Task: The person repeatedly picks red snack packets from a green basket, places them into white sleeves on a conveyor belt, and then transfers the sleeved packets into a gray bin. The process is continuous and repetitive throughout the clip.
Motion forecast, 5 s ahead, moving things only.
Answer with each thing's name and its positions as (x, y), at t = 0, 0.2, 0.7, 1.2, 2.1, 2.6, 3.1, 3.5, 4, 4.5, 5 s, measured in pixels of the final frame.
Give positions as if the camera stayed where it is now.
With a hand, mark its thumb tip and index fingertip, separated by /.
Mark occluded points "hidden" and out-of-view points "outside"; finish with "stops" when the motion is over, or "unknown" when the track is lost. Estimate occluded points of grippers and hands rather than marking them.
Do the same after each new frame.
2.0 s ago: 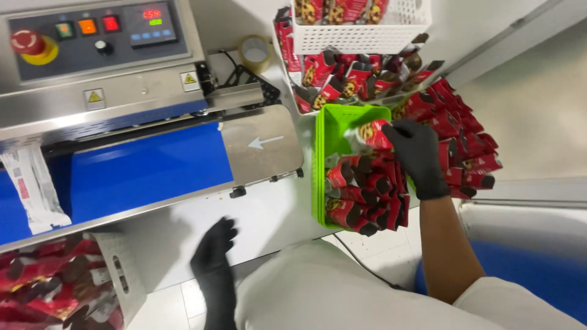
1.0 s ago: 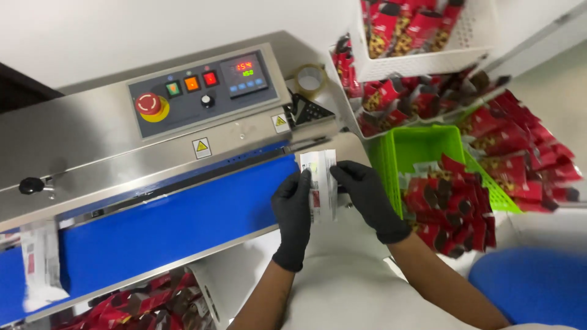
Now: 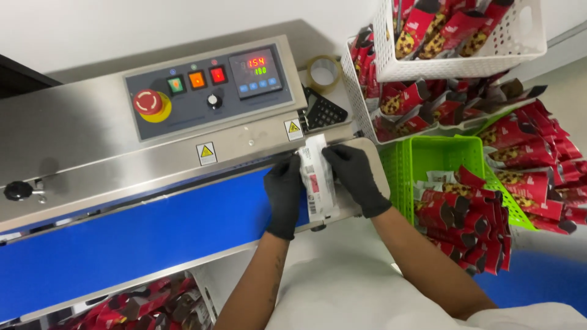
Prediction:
red and white snack packet: (317, 179) (298, 185) (75, 281) (75, 281) (75, 281) (75, 281) hidden hidden hidden hidden hidden
red and white snack packet: hidden hidden hidden (537, 249) hidden (362, 195) (313, 154) (99, 262) stops
red and white snack packet: hidden hidden hidden hidden hidden hidden hidden hidden (515, 265) (453, 296) (360, 198)
left hand: (299, 154)/(297, 156) (278, 157)/(277, 160) (216, 229)/(220, 224) (336, 244)/(339, 233) (345, 204)/(345, 214) (338, 170)/(332, 174) (297, 151)/(298, 158) (220, 200)/(227, 203) (354, 238)/(345, 221) (396, 223)/(366, 187) (340, 169)/(337, 174)
right hand: (324, 149)/(325, 150) (303, 153)/(305, 150) (446, 168)/(465, 153) (464, 179)/(476, 185) (340, 254)/(338, 235) (333, 179)/(337, 166) (315, 152)/(318, 150) (346, 168)/(343, 162) (463, 211)/(462, 203) (383, 248)/(375, 214) (345, 166)/(347, 159)

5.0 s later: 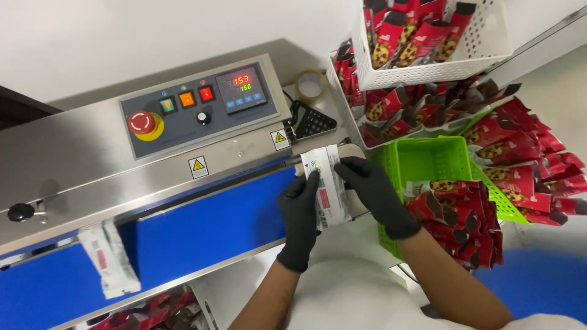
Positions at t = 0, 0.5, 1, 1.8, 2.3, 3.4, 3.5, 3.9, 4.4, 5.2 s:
red and white snack packet: (326, 187) (286, 186) (267, 215) (139, 252) (139, 252) hidden hidden hidden hidden hidden
red and white snack packet: hidden hidden (442, 216) (326, 210) (313, 173) (225, 237) (225, 237) (225, 237) (225, 237) hidden
red and white snack packet: hidden hidden hidden hidden hidden (415, 226) (408, 230) (326, 194) (327, 188) (267, 201)
left hand: (324, 170)/(322, 176) (258, 177)/(263, 177) (251, 224)/(255, 215) (322, 177)/(314, 176) (306, 162)/(310, 168) (400, 253)/(384, 201) (394, 238)/(388, 199) (348, 192)/(331, 180) (322, 169)/(319, 174) (222, 209)/(228, 206)
right hand: (329, 168)/(332, 162) (296, 164)/(298, 160) (425, 209)/(427, 202) (321, 227)/(317, 209) (319, 158)/(323, 157) (420, 233)/(421, 224) (428, 221)/(428, 205) (334, 237)/(327, 219) (325, 173)/(330, 165) (341, 176)/(341, 169)

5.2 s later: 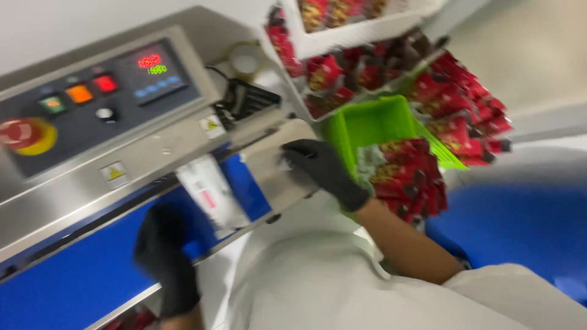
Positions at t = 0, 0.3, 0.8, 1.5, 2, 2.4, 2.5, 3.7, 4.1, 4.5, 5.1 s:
red and white snack packet: (212, 196) (182, 208) (133, 265) (133, 265) (133, 265) hidden hidden hidden hidden hidden hidden
red and white snack packet: hidden (377, 187) (365, 228) (261, 171) (237, 181) (196, 203) (196, 203) (196, 203) (196, 203) (196, 203) hidden
red and white snack packet: hidden hidden hidden hidden hidden hidden (398, 152) (229, 213) (243, 162) (223, 176) (191, 214)
left hand: (159, 215)/(166, 211) (183, 226)/(188, 219) (333, 206)/(323, 172) (265, 151)/(261, 152) (213, 153)/(215, 155) (153, 230)/(156, 224) (164, 228)/(171, 221) (265, 160)/(255, 163) (259, 149)/(259, 153) (218, 155)/(220, 161) (187, 215)/(191, 208)
right hand: (287, 155)/(287, 147) (376, 190)/(373, 178) (367, 206)/(360, 173) (271, 149)/(271, 142) (237, 145)/(242, 142) (353, 137)/(358, 121) (391, 143)/(395, 142) (266, 211)/(260, 187) (271, 144)/(274, 142) (237, 147)/(240, 144) (408, 151)/(411, 147)

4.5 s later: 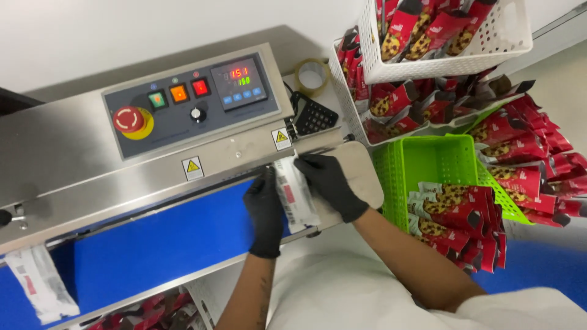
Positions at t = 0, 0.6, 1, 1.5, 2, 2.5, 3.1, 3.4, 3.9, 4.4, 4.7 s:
red and white snack packet: (295, 193) (266, 225) (70, 303) (70, 303) (70, 303) (70, 303) hidden hidden hidden hidden hidden
red and white snack packet: hidden (475, 208) (508, 241) (386, 261) (321, 187) (121, 301) stops
red and white snack packet: hidden hidden hidden hidden hidden hidden hidden hidden (309, 254) (295, 194) (70, 300)
left hand: (277, 165)/(277, 170) (246, 218)/(249, 212) (305, 226)/(304, 214) (346, 205)/(345, 205) (306, 166)/(309, 170) (230, 195)/(234, 195) (329, 240)/(324, 220) (384, 251)/(379, 219) (311, 184)/(306, 180) (288, 166)/(285, 169) (237, 190)/(237, 192)
right hand: (295, 160)/(297, 157) (467, 194)/(471, 191) (481, 199)/(487, 194) (380, 195)/(376, 174) (324, 161)/(327, 161) (326, 170)/(327, 163) (457, 240)/(450, 216) (416, 234)/(409, 205) (322, 215)/(323, 200) (303, 164)/(307, 162) (315, 178)/(314, 173)

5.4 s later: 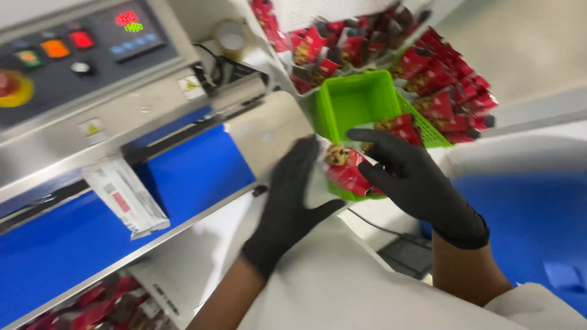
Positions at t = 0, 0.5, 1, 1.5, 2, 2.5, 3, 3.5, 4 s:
red and white snack packet: (347, 169) (250, 147) (252, 139) (206, 162) (206, 162) (206, 162) (206, 162) (206, 162) hidden
red and white snack packet: hidden hidden hidden hidden (373, 180) (272, 133) (261, 140) (261, 139) (255, 135)
left hand: (338, 196)/(317, 146) (238, 119)/(237, 118) (225, 111)/(230, 118) (153, 173)/(157, 171) (216, 188)/(220, 184) (310, 154)/(284, 131) (247, 115)/(249, 130) (252, 124)/(249, 128) (238, 117)/(240, 118)
right hand: (363, 165)/(355, 140) (255, 167)/(255, 149) (243, 108)/(249, 109) (258, 118)/(260, 117) (380, 185)/(377, 177) (314, 176)/(299, 119) (269, 188)/(271, 177) (266, 169)/(265, 154) (255, 109)/(259, 111)

